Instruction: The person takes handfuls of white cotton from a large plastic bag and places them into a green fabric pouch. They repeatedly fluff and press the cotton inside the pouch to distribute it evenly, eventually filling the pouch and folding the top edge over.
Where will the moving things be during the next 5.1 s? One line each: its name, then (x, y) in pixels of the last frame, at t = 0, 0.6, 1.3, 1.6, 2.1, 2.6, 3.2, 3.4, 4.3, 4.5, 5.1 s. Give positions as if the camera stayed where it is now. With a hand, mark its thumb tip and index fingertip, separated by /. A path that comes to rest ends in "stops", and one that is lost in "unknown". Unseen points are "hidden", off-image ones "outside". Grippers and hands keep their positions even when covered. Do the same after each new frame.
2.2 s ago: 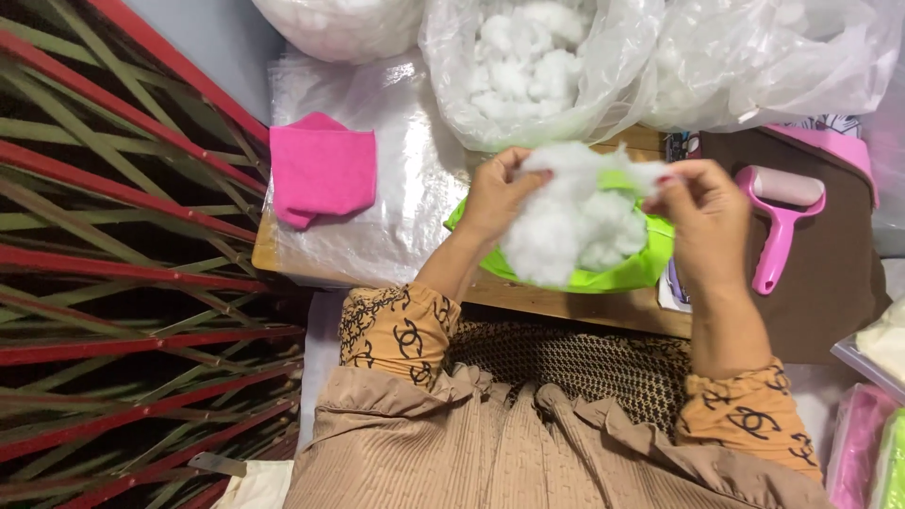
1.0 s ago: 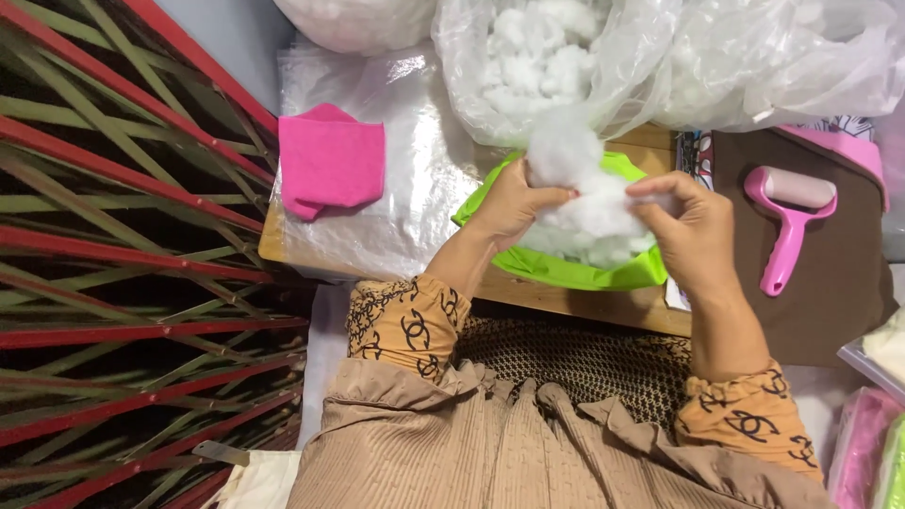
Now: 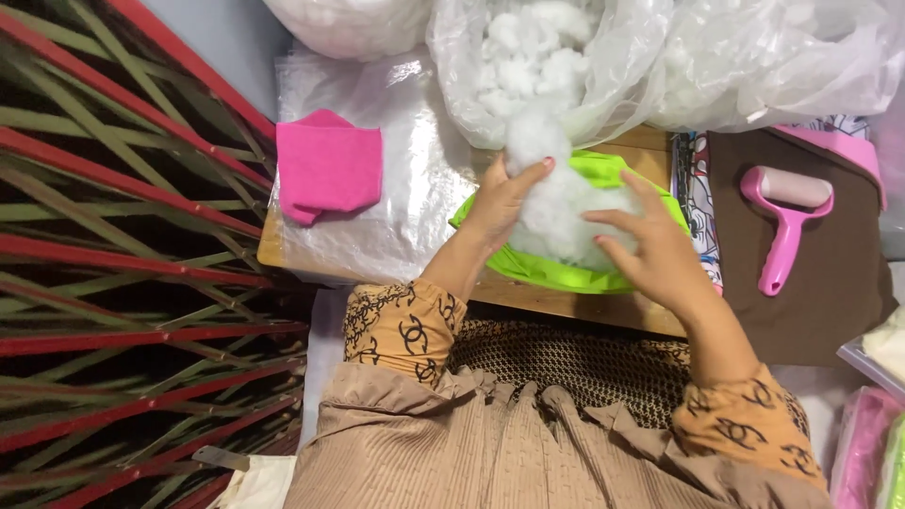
large clump of white cotton: (552, 181) (576, 197) (584, 158) (608, 188) (560, 155) (558, 196) (569, 186) (590, 201) (561, 214) (573, 217) (566, 201)
left hand: (558, 170)/(540, 144) (562, 182)/(542, 139) (538, 168)/(530, 136) (596, 211)/(595, 162) (527, 164)/(531, 133) (548, 193)/(560, 168) (536, 197)/(543, 133) (562, 207)/(560, 134) (533, 196)/(536, 177) (547, 216)/(571, 210) (537, 220)/(546, 207)
right hand: (598, 239)/(585, 218) (624, 227)/(605, 217) (697, 188)/(721, 160) (620, 194)/(628, 182) (748, 169)/(763, 172) (554, 256)/(544, 222) (592, 246)/(594, 190) (615, 197)/(635, 160) (554, 244)/(562, 212) (556, 230)/(559, 210) (577, 224)/(580, 202)

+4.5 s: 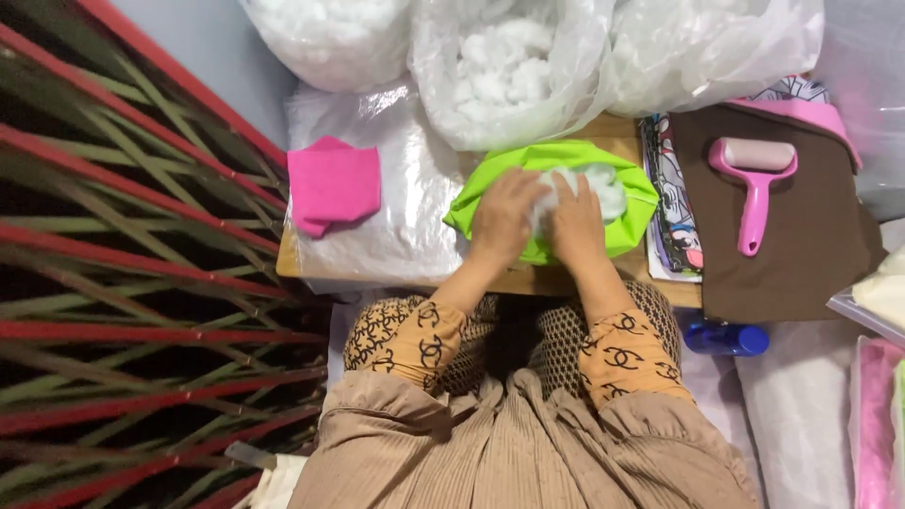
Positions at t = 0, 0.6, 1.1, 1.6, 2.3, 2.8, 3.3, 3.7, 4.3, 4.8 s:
green fabric pouch: (557, 201) (557, 201) (557, 201) (557, 201) (559, 195) (562, 182) (558, 197) stops
left hand: (528, 200)/(548, 191) (524, 209)/(533, 198) (534, 203)/(538, 178) (555, 197)/(558, 162) (491, 199)/(495, 198) (455, 177)/(470, 158) (536, 201)/(538, 201) (548, 200)/(542, 170) (514, 126)/(516, 103) (488, 144)/(493, 143)
right hand: (545, 219)/(546, 199) (565, 212)/(566, 192) (562, 186)/(561, 159) (571, 177)/(574, 146) (630, 183)/(649, 152) (664, 170)/(673, 132) (576, 205)/(569, 195) (594, 168)/(591, 157) (543, 144)/(544, 111) (523, 143)/(525, 137)

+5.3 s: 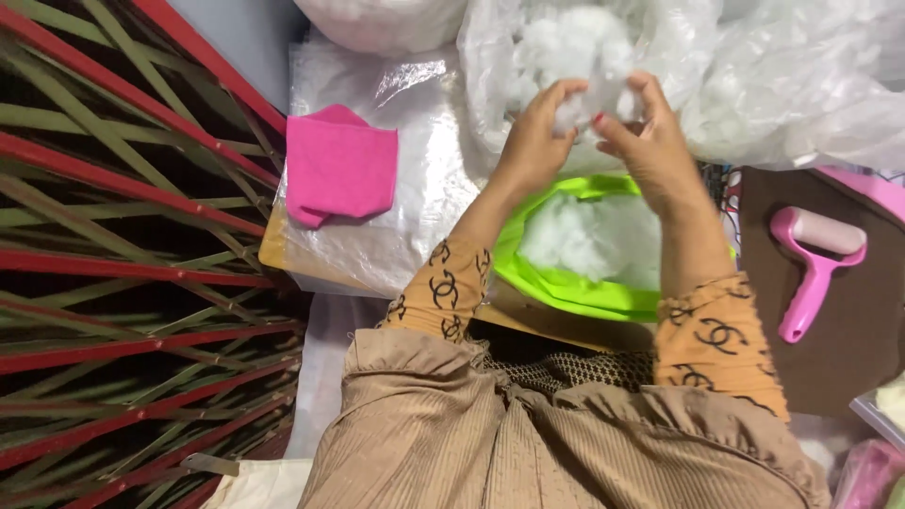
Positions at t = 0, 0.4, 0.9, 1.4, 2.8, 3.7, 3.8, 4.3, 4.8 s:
handful of white cotton: (600, 102) (627, 183) (622, 198) (641, 205) (604, 216) (634, 231) hidden hidden hidden
small tuft of white cotton: hidden hidden hidden (590, 163) (590, 163) (590, 163) (590, 163) (587, 160) (613, 191)
left hand: (569, 131)/(586, 85) (569, 197)/(571, 157) (603, 226)/(607, 188) (592, 214)/(600, 178) (608, 227)/(614, 198) (614, 245)/(617, 213) (604, 249)/(616, 218) (575, 183)/(566, 130) (574, 190)/(586, 174)
right hand: (594, 123)/(619, 82) (668, 202)/(669, 185) (621, 220)/(636, 182) (673, 220)/(677, 212) (609, 245)/(608, 231) (642, 253)/(642, 208) (625, 241)/(620, 209) (621, 203)/(639, 166) (617, 197)/(620, 184)

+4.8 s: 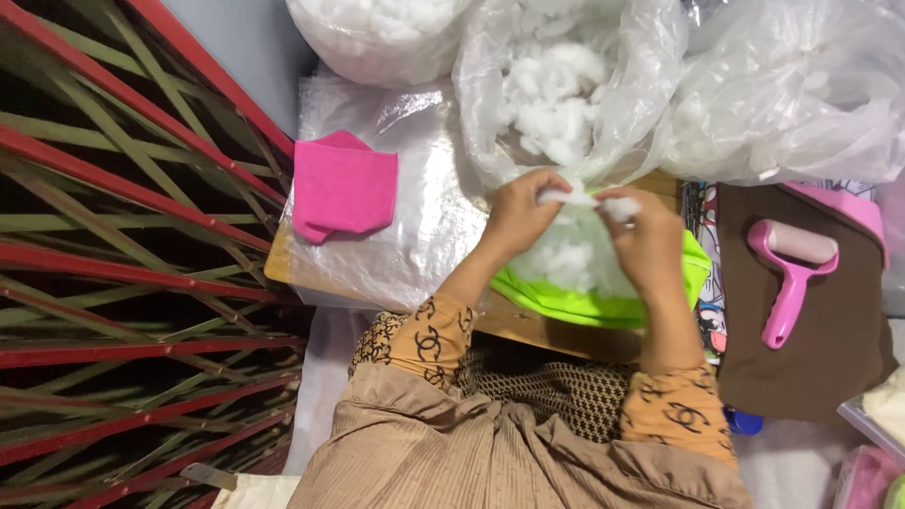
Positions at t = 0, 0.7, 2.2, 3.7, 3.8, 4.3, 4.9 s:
green fabric pouch: (597, 263) (597, 263) (621, 258) (675, 284) (666, 282) (618, 221) (591, 248)
left hand: (559, 206)/(569, 191) (549, 265)/(556, 242) (513, 227)/(518, 224) (514, 223)/(514, 168) (533, 221)/(523, 166) (445, 143)/(458, 121) (503, 329)/(490, 295)
right hand: (598, 211)/(600, 199) (596, 272)/(605, 240) (736, 255)/(728, 229) (883, 278)/outside (839, 273)/(884, 231) (889, 236)/(861, 170) (724, 367)/(701, 335)

